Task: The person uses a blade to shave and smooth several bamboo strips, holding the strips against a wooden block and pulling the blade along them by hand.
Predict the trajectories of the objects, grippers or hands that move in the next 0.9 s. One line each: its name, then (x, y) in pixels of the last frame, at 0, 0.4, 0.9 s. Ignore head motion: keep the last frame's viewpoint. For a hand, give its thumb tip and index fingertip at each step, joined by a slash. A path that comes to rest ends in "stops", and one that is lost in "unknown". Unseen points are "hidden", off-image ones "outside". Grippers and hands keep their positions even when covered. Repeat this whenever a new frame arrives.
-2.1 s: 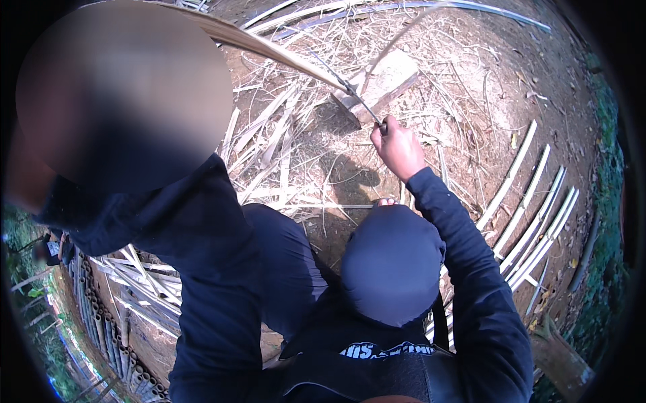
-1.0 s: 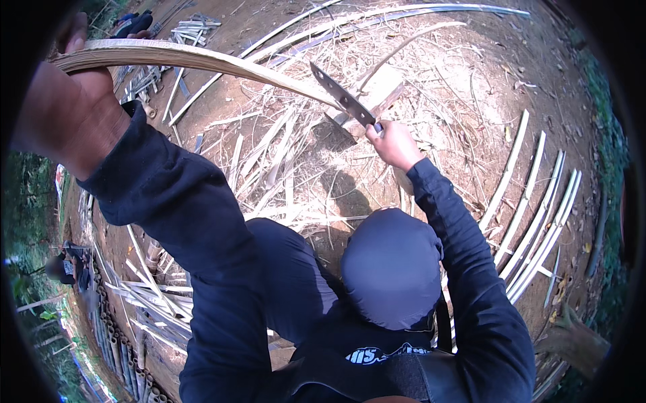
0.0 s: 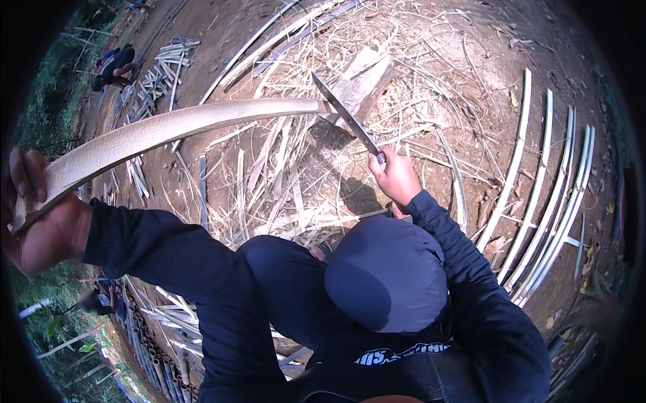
long pale bamboo strip: (202, 118) (199, 113) (185, 112)
machete with perforated blade: (351, 121) (363, 132) (367, 135)
right hand: (371, 156)/(378, 159) (376, 162)/(387, 169) (380, 166)/(391, 173)

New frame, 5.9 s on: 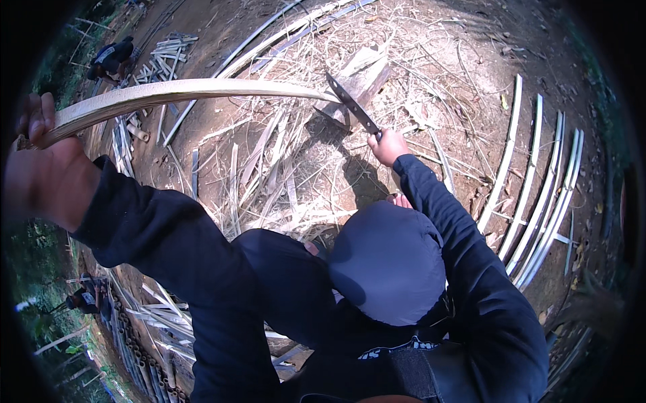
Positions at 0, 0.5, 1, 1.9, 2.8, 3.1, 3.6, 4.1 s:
long pale bamboo strip: hidden (185, 98) (191, 94) (130, 117) (122, 174) (155, 98) (244, 107) (301, 137)
machete with perforated blade: (357, 111) (339, 113) (346, 113) (397, 133) (409, 189) stops
right hand: (370, 138)/(378, 141) (356, 147)/(365, 147) (363, 145)/(372, 147) (405, 162)/(413, 165) (333, 129)/(354, 143) (245, 121)/(249, 139) (256, 121)/(257, 137) (375, 154)/(388, 161)

